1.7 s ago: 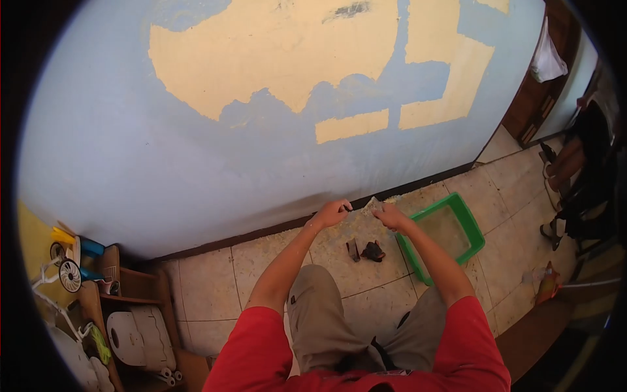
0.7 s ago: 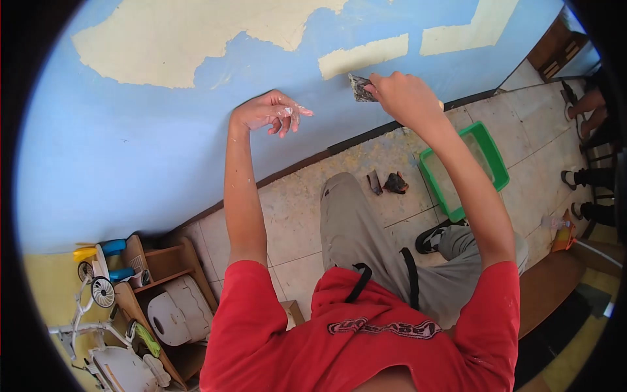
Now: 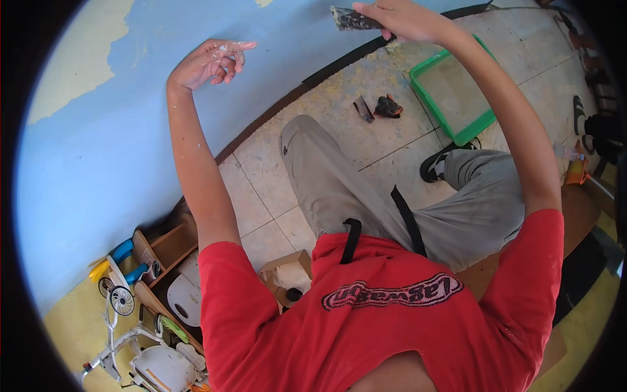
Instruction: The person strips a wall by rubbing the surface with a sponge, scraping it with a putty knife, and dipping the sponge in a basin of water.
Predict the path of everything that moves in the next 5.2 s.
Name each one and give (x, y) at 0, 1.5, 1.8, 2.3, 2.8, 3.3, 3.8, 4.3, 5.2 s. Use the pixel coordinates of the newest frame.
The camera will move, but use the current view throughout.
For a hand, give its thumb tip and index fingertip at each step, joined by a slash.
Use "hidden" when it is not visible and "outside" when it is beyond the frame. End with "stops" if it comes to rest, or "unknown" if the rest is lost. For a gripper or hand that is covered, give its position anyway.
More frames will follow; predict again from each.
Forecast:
putty knife with wooden handle: (368, 20) outside outside outside outside outside outside outside outside
left hand: (222, 48)/(251, 46) outside outside outside outside outside outside outside outside
right hand: (358, 10)/(387, 37) outside outside outside outside outside outside outside outside

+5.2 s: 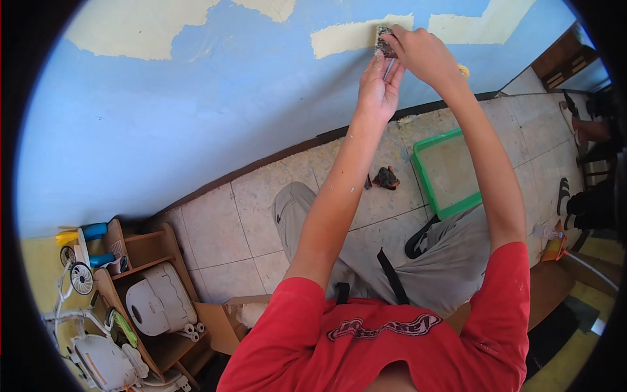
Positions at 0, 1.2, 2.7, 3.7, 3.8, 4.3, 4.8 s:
putty knife with wooden handle: (394, 44) (377, 42) (445, 122) (375, 79) (376, 60) (375, 44) (368, 44)
left hand: (377, 53)/(386, 48) (360, 51)/(369, 46) (336, 160)/(335, 153) (342, 130)/(350, 127) (353, 96)/(365, 90) (365, 55)/(371, 51) (357, 52)/(363, 53)
right hand: (385, 37)/(400, 40) (372, 32)/(386, 36) (444, 121)/(452, 126) (378, 83)/(383, 79) (382, 62)/(388, 56) (378, 46)/(381, 35) (370, 48)/(382, 42)

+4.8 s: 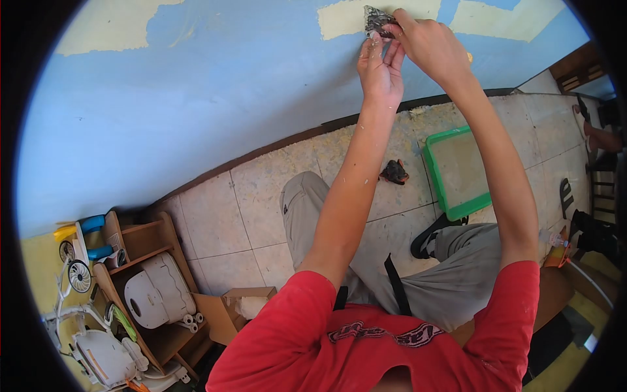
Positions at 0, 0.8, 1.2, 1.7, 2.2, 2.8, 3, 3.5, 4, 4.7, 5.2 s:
putty knife with wooden handle: (387, 25) (359, 26) (344, 32) (396, 76) (396, 45) (406, 80) (415, 105) (373, 137) (381, 141) (401, 158) (396, 160)
black and orange sponge: (395, 172) (395, 172) (395, 172) (395, 172) (395, 172) (395, 172) (395, 172) (391, 173) (441, 163) (450, 166) (462, 162)
left hand: (373, 34)/(380, 35) (350, 39)/(355, 39) (331, 43)/(340, 43) (371, 73)/(377, 73) (369, 20)/(374, 27) (406, 98)/(416, 105) (419, 137)/(424, 135) (364, 150)/(360, 148) (369, 150)/(363, 147) (389, 168)/(384, 163) (384, 169)/(379, 164)
right hand: (390, 30)/(404, 25) (360, 28)/(375, 17) (348, 34)/(363, 29) (393, 62)/(396, 76) (392, 20)/(386, 35) (401, 59)/(393, 63) (412, 85)/(410, 87) (389, 182)/(390, 167) (433, 166)/(432, 154) (449, 171)/(449, 161) (463, 164)/(468, 162)

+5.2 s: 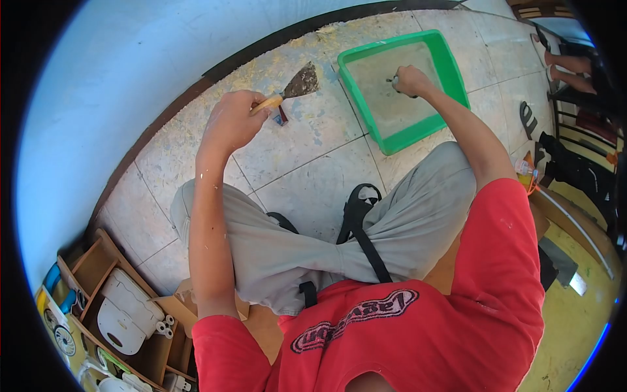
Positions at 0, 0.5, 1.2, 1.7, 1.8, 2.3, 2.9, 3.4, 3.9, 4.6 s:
putty knife with wooden handle: (286, 93) (282, 98) (263, 116) (263, 126) (260, 126) (267, 123) (259, 121) (264, 119) (251, 120) (261, 117)
left hand: (267, 110)/(263, 105) (263, 114)/(259, 111) (246, 131)/(240, 128) (245, 137)/(240, 134) (243, 141)/(240, 136) (250, 135)/(245, 137) (242, 135)/(239, 137) (244, 135)/(237, 138) (231, 133)/(223, 134) (244, 131)/(236, 134)

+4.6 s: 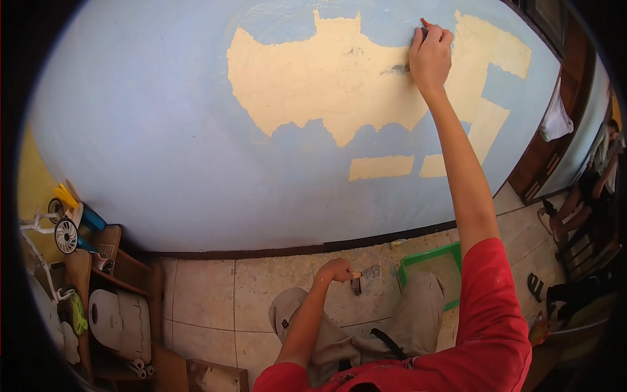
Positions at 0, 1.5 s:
putty knife with wooden handle: (363, 273) (342, 270)
black and orange sponge: (425, 31) (358, 277)
left hand: (353, 277)/(346, 278) (338, 271)/(327, 273)
right hand: (415, 28)/(422, 29) (357, 274)/(361, 271)

